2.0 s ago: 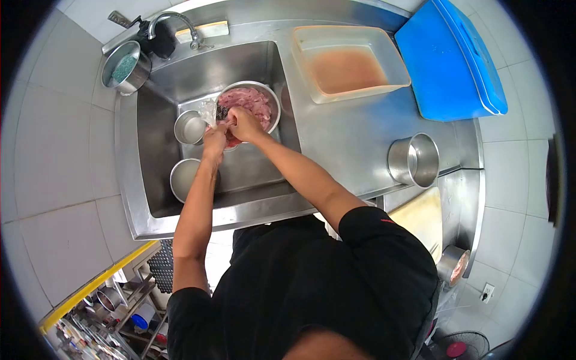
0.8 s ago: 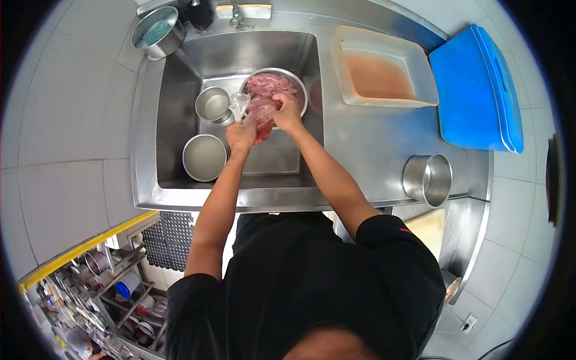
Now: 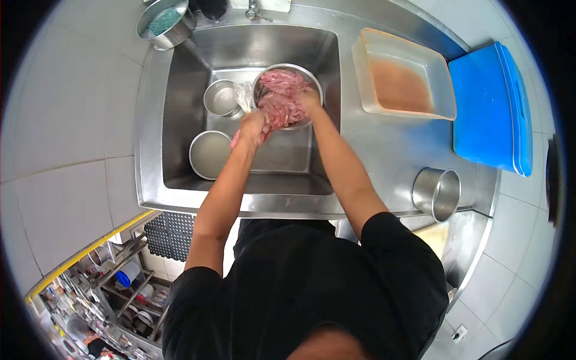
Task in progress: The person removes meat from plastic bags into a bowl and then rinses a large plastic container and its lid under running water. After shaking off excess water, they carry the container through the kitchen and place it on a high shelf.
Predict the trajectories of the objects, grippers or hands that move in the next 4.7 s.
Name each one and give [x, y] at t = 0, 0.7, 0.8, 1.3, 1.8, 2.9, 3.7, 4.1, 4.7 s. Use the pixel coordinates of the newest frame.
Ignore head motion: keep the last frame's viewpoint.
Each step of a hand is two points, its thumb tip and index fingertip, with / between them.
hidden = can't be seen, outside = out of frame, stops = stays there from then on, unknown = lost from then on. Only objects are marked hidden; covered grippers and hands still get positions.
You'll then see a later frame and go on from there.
clear plastic meat bag: [268, 115] [283, 112] [286, 108] [281, 100] [276, 97] [296, 76] [368, 279] [333, 310] hidden
left hand: [265, 115]/[266, 114] [287, 81]/[285, 82] [286, 77]/[285, 77] [270, 86]/[275, 87] [272, 97]/[271, 88] [276, 73]/[283, 75] [356, 262]/[363, 257] [345, 267]/[355, 257] [242, 121]/[240, 111]
right hand: [296, 91]/[295, 91] [289, 110]/[276, 121] [278, 114]/[273, 122] [289, 107]/[292, 109] [289, 87]/[288, 91] [334, 76]/[329, 77] [364, 286]/[369, 282] [325, 316]/[330, 323] [316, 188]/[319, 179]

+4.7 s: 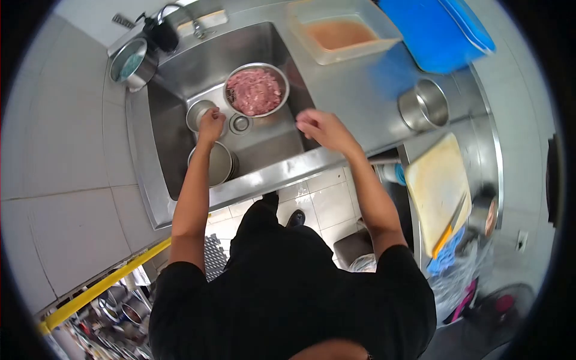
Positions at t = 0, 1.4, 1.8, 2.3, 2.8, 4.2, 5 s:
steel colander bowl of raw meat: [256, 90] [244, 102] [288, 92] [437, 90] [441, 92] stops
large translucent plastic container: [342, 30] [342, 30] [342, 30] [342, 30] [342, 30] [291, 57] [243, 83]
left hand: [222, 114]/[219, 109] [216, 119]/[219, 111] [245, 107]/[251, 93] [424, 85]/[424, 84] [414, 78]/[397, 65] [189, 65]/[192, 64] [182, 49]/[187, 48]
right hand: [301, 128]/[302, 122] [268, 80]/[273, 77] [333, 72]/[331, 72] [464, 95]/[462, 89] [480, 85]/[481, 80] [324, 38]/[328, 44] [242, 69]/[237, 56]

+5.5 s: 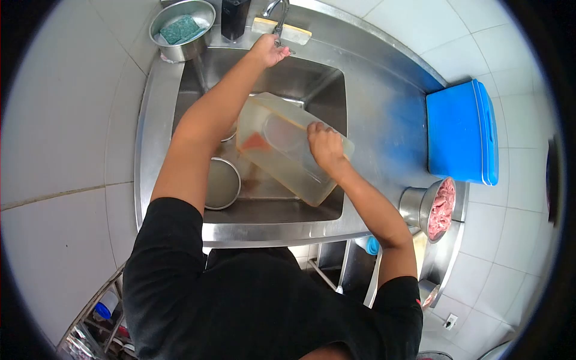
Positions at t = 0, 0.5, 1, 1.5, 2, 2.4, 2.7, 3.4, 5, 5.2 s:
large translucent plastic container: [290, 147] [290, 134] [262, 122] [288, 113] [276, 103] [252, 106] [219, 129] [259, 94] [235, 122] [233, 123]
left hand: [277, 34]/[283, 43] [286, 15]/[297, 26] [264, 77]/[241, 73] [298, 90]/[261, 76] [262, 78]/[246, 55] [234, 84]/[209, 59] [206, 121]/[169, 95] [266, 61]/[237, 38] [257, 122]/[240, 74] [231, 107]/[194, 74]
right hand: [317, 136]/[318, 124] [324, 121]/[329, 121] [300, 137]/[302, 137] [276, 148]/[275, 142] [274, 141]/[269, 147] [281, 74]/[273, 77] [241, 71]/[233, 80] [286, 45]/[245, 44] [226, 80]/[226, 84] [228, 63]/[218, 64]

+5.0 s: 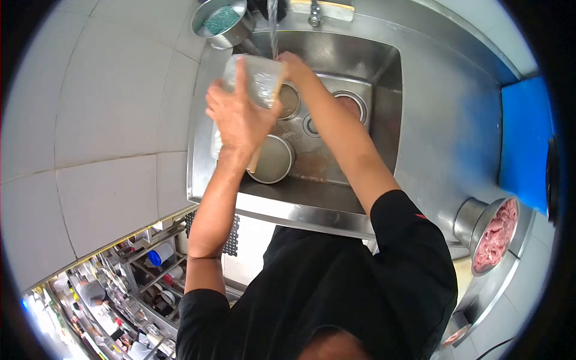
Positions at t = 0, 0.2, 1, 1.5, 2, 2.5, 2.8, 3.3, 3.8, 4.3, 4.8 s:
large translucent plastic container: [249, 103] [257, 104] [282, 118] [344, 82] [303, 99] [250, 96] [241, 91] [288, 88] [332, 78] [320, 80] [303, 79]
left hand: [273, 102]/[242, 61] [250, 89]/[211, 65] [215, 123]/[221, 121] [286, 89]/[298, 91] [232, 86]/[239, 89] [214, 101]/[206, 101] [213, 96]/[207, 94] [228, 102]/[223, 102] [285, 91]/[283, 90] [271, 77]/[271, 83] [246, 82]/[247, 90]
right hand: [273, 61]/[276, 65] [269, 45]/[262, 47] [340, 88]/[343, 88] [397, 36]/[398, 38] [372, 80]/[373, 83] [300, 106]/[299, 104] [283, 96]/[283, 96] [350, 77]/[353, 76] [381, 64]/[387, 65] [380, 71]/[385, 71] [366, 72]/[370, 72]

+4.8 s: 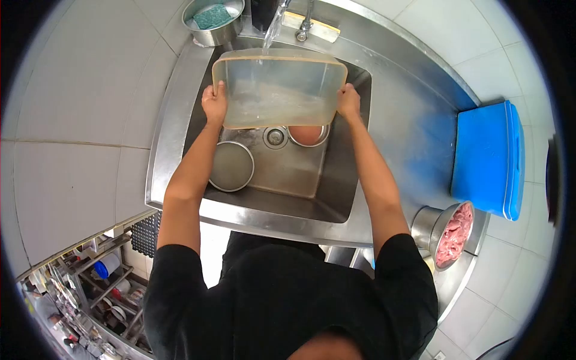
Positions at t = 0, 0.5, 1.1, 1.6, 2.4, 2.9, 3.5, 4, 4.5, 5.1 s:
large translucent plastic container: [279, 89] [262, 98] [230, 93] [232, 90] [246, 93] [299, 87] [261, 91] [260, 89] [273, 93] [261, 88]
small steel pot: [308, 128] [307, 126] [313, 122] [303, 132] [315, 114] [326, 116] stops
left hand: [222, 84]/[221, 93] [213, 78]/[208, 86] [169, 79]/[161, 95] [172, 74]/[164, 90] [192, 76]/[183, 86] [299, 46]/[280, 43] [248, 54]/[238, 55] [251, 54]/[249, 51] [261, 50]/[263, 45] [253, 63]/[231, 62]
right hand: [339, 91]/[342, 91] [300, 116]/[302, 114] [300, 122]/[302, 121] [328, 122]/[325, 126] [309, 121]/[311, 118] [344, 83]/[344, 82] [268, 21]/[266, 19] [271, 33]/[263, 37] [270, 41]/[270, 49] [261, 44]/[261, 44]

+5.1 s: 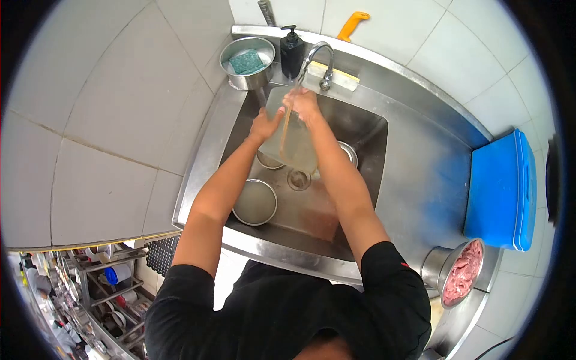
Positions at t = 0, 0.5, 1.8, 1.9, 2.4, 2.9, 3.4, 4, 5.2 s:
large translucent plastic container: [288, 133] [299, 141] [270, 138] [275, 137] [290, 147] [278, 138] [262, 131] [259, 126] [327, 225]
left hand: [281, 111]/[262, 107] [303, 106]/[299, 95] [236, 137]/[250, 116] [239, 139]/[252, 116] [248, 134]/[253, 123] [245, 129]/[249, 120] [201, 147]/[205, 147] [162, 176]/[148, 177] [210, 234]/[219, 206]
right hand: [289, 93]/[289, 92] [306, 101]/[302, 101] [292, 139]/[289, 141] [295, 129]/[295, 130] [287, 96]/[283, 96] [309, 90]/[306, 87] [329, 114]/[336, 97] [364, 116]/[360, 103] [402, 255]/[398, 239]

